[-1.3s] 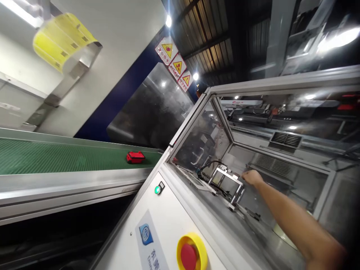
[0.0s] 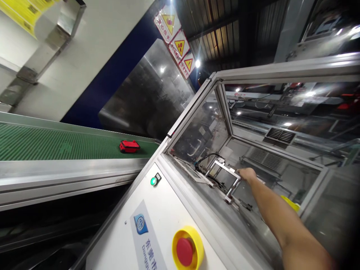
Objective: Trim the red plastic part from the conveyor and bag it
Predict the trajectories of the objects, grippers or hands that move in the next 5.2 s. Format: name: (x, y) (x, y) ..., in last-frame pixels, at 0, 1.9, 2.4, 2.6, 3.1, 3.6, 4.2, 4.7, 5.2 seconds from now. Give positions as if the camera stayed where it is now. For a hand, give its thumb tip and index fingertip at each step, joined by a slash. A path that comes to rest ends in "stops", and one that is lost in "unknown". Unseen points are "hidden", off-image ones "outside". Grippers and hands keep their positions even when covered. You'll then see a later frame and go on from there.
red and black plastic housing: (129, 146) (129, 146) (123, 146) (121, 146) hidden hidden hidden hidden hidden

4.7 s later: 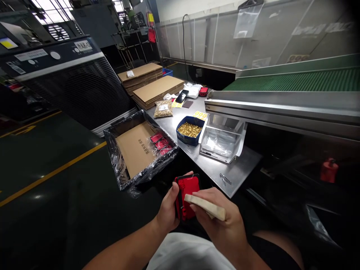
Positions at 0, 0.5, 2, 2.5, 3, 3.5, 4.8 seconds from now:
red and black plastic housing: (187, 196) (190, 198) (180, 198) (189, 199) (192, 201) stops
beige half-round pad: (205, 206) (207, 200) (206, 162) (211, 161) stops
left hand: (175, 181)/(189, 175) (178, 181)/(192, 177) (166, 179)/(188, 177) (195, 215)/(198, 182) (202, 231)/(201, 185) (193, 232)/(194, 176) (173, 174)/(192, 177)
right hand: (197, 208)/(194, 198) (199, 205)/(196, 197) (206, 168)/(207, 162) (200, 188)/(195, 182) (201, 202)/(198, 183) (196, 222)/(206, 182) (226, 182)/(230, 178)

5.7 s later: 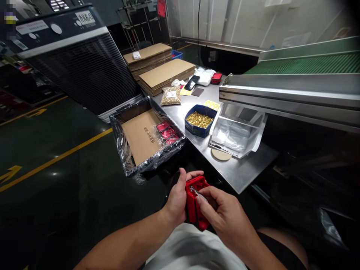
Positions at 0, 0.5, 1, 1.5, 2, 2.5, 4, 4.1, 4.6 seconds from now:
red and black plastic housing: (197, 202) (199, 205) (203, 208) (203, 213) (204, 219) (202, 208) (226, 200) (228, 201) (227, 204)
metal nail clipper: (197, 194) (199, 194) (210, 195) (203, 195) (206, 197) (218, 212) (250, 187) (254, 188) (254, 187)
left hand: (181, 167)/(202, 173) (185, 169)/(204, 176) (189, 168)/(207, 178) (190, 172)/(209, 183) (194, 173)/(213, 188) (187, 171)/(210, 185) (216, 203)/(211, 182) (216, 201)/(212, 185) (217, 202)/(210, 192)
right hand: (199, 198)/(196, 201) (201, 200)/(199, 205) (209, 200)/(207, 200) (207, 201)/(204, 201) (212, 205)/(208, 206) (222, 222)/(221, 208) (257, 188)/(243, 187) (259, 187)/(246, 188) (260, 188)/(246, 189)

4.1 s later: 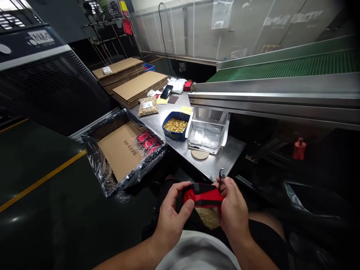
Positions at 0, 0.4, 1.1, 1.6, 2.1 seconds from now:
red and black plastic housing: (202, 197) (201, 199) (199, 206) (198, 206) (190, 193)
metal nail clipper: (222, 178) (218, 178) (204, 178) (228, 186) (260, 209)
left hand: (191, 199)/(188, 185) (192, 200)/(187, 192) (200, 201)/(191, 196) (205, 220)/(195, 180) (200, 217)/(186, 173)
right hand: (226, 177)/(218, 181) (224, 178)/(216, 182) (207, 183)/(204, 185) (231, 187)/(225, 179) (262, 211)/(248, 202)

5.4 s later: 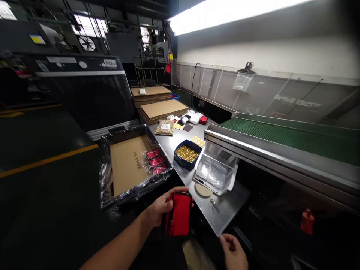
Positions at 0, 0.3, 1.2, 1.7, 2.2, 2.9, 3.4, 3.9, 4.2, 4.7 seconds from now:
red and black plastic housing: (179, 214) (176, 252) hidden hidden hidden (168, 259) outside outside outside outside
small clear plastic bag: hidden hidden hidden (208, 170) (197, 192) (186, 248) (195, 263) (191, 243) (191, 258) (186, 256)
left hand: (172, 203)/(186, 190) (182, 269)/(186, 248) unknown
right hand: (219, 236)/(222, 240) (209, 195)/(209, 201) unknown

